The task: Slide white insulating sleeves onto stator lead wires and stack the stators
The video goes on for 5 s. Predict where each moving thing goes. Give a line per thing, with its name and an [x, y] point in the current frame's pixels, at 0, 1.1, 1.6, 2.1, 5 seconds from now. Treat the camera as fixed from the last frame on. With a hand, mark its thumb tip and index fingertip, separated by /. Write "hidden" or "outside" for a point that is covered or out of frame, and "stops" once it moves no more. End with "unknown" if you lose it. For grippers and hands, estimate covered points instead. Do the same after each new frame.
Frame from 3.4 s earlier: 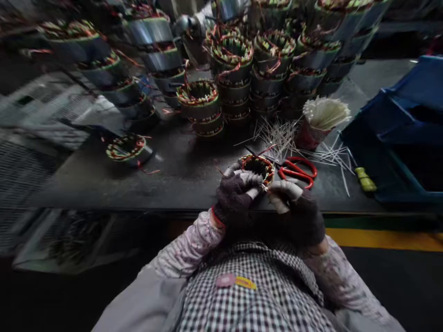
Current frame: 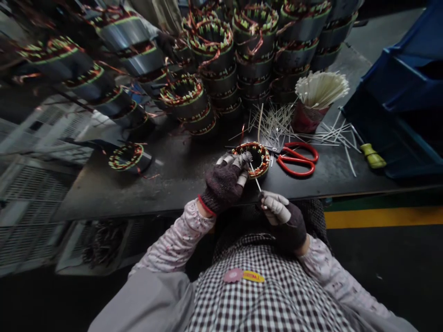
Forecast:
copper-wound stator: [251, 160] [251, 159] [251, 162] [256, 166] [172, 69]
left hand: [245, 171]/[249, 155] [254, 176]/[256, 173] [252, 173]/[252, 169] [261, 177]/[258, 175] [121, 85]/[114, 84]
right hand: [262, 207]/[254, 200] [259, 174]/[252, 171] [256, 184]/[256, 184] unknown

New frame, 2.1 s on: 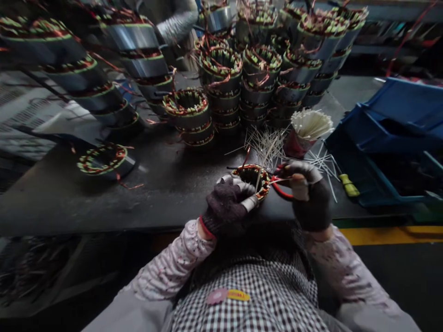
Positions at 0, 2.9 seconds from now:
copper-wound stator: [250, 184] [182, 83]
left hand: [255, 196]/[252, 193] [120, 87]/[111, 83]

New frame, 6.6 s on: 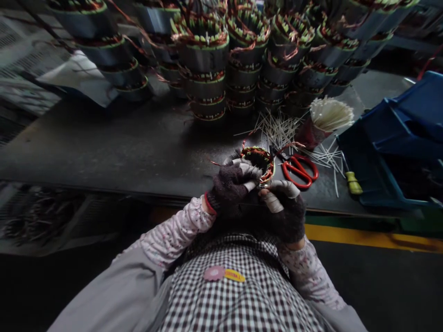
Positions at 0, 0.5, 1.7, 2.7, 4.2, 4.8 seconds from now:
thin white sleeve strip: [262, 185] [263, 176] [291, 166] [289, 146] [290, 147] hidden
thin white sleeve strip: hidden hidden hidden [264, 195] [258, 175] [263, 168]
left hand: [255, 179]/[258, 178] [258, 182]/[262, 180] [238, 176]/[251, 182] [247, 174]/[251, 164] [253, 176]/[253, 178] [254, 176]/[256, 174]
right hand: [261, 190]/[263, 187] [265, 183]/[259, 178] [255, 169]/[256, 151] [268, 218]/[267, 211] [259, 181]/[256, 180] [266, 183]/[263, 181]

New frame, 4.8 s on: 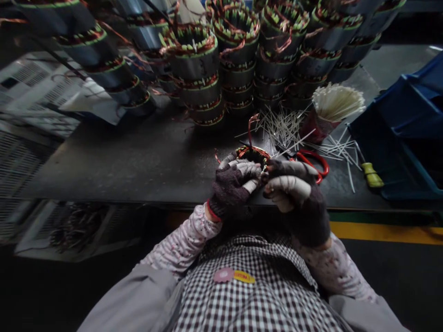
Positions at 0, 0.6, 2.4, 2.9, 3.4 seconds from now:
thin white sleeve strip: [264, 170] hidden [277, 158] [289, 144] [287, 146]
thin white sleeve strip: hidden hidden [264, 195] [259, 188] [260, 185]
left hand: [257, 179]/[259, 176] [261, 185]/[259, 187] [250, 174]/[248, 161] [249, 174]/[251, 169] [248, 173]/[252, 167]
right hand: [269, 185]/[266, 184] [274, 139]/[273, 141] [268, 224]/[268, 208] [265, 219]/[260, 211] [262, 192]/[260, 189]

